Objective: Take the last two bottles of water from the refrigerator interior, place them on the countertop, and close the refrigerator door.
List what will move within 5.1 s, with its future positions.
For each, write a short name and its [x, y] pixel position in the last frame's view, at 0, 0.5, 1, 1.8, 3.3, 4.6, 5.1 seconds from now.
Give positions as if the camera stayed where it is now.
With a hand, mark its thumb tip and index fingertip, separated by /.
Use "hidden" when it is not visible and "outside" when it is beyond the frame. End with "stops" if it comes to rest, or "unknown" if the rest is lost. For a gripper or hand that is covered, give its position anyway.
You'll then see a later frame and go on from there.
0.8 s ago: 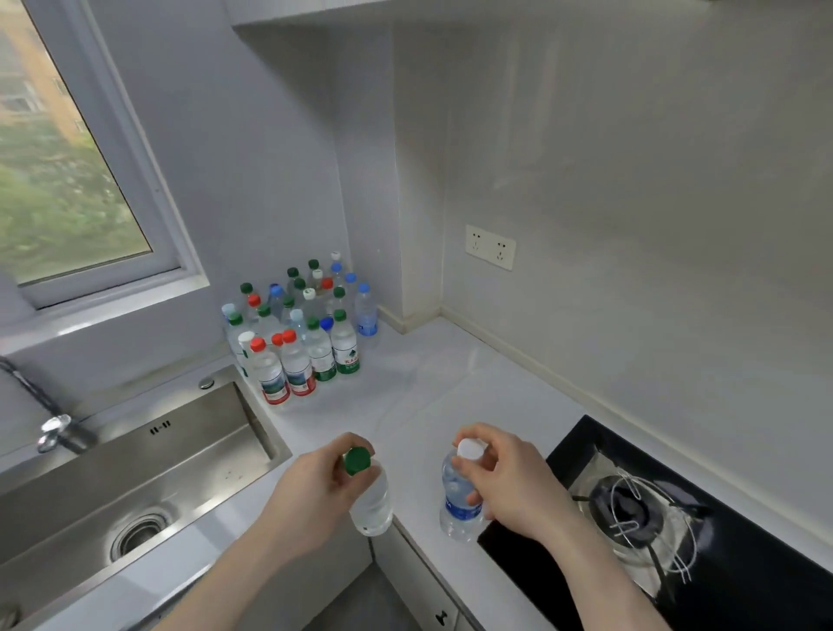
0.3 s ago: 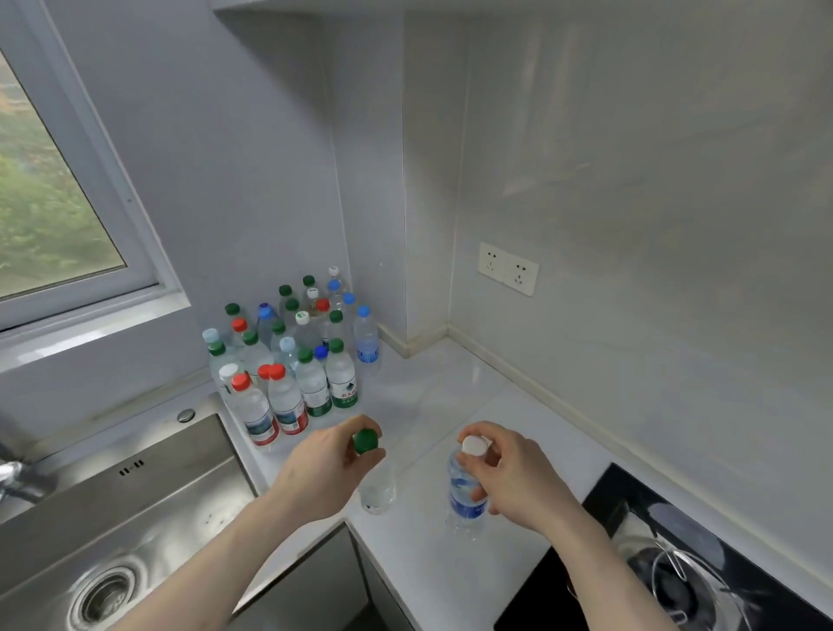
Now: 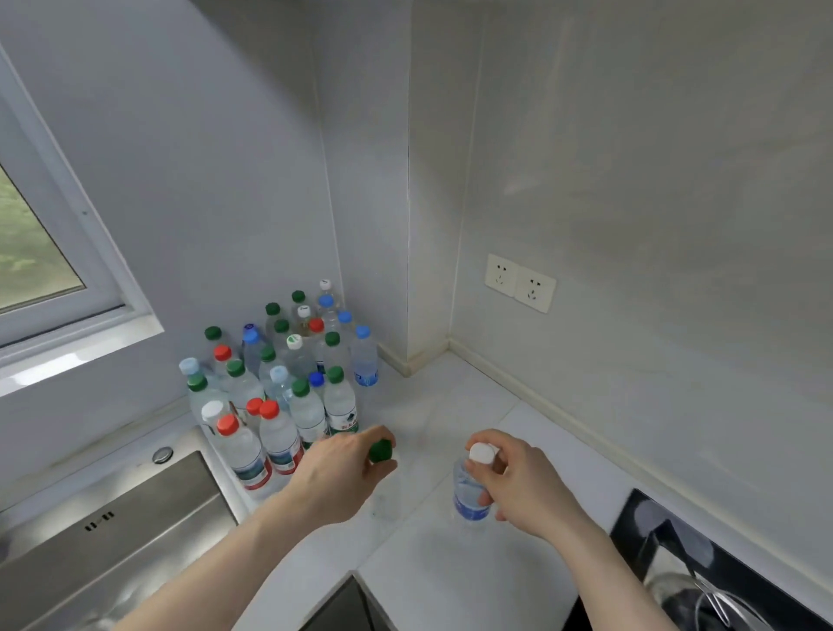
clear water bottle with green cap: [384, 481] [377, 407] [367, 377] [354, 368] [337, 349] hidden hidden
water bottle with white cap and blue label: [474, 487] [432, 418] [417, 381] [374, 355] [360, 342] hidden hidden
left hand: [398, 454]/[391, 442] [391, 385]/[387, 377] [374, 363]/[372, 357] [358, 355]/[358, 352] [347, 391]/[361, 372] unknown
right hand: [469, 460]/[467, 455] [441, 405]/[438, 399] [428, 374]/[425, 368] [383, 351]/[378, 345] [425, 405]/[424, 375] unknown

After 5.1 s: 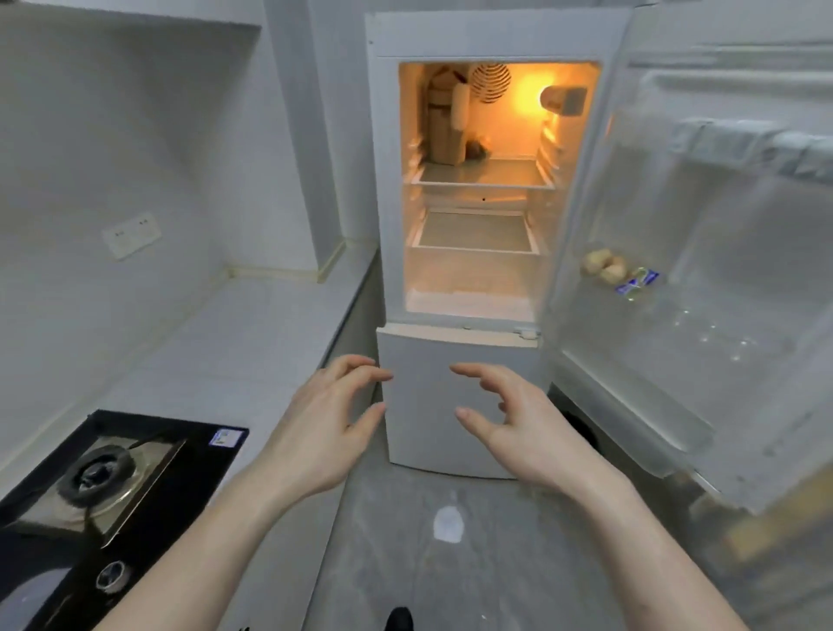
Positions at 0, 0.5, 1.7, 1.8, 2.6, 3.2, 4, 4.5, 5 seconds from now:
white upper refrigerator door: [709, 254] [709, 254] [709, 254] [709, 254] [766, 260] [628, 254] [488, 204] [490, 178] [502, 174]
left hand: [379, 404]/[389, 377] [446, 301]/[456, 285] [627, 304]/[647, 278] [662, 319]/[689, 285] [683, 378]/[679, 348] [534, 341]/[527, 302] [398, 272]/[388, 254] [382, 230]/[348, 204] [400, 203]/[359, 181]
right hand: [459, 405]/[452, 364] [506, 312]/[508, 279] [776, 273]/[784, 240] [821, 276]/[832, 241] outside [702, 263]/[792, 194] [466, 240]/[473, 195] [486, 200]/[499, 150] [482, 201]/[498, 148]

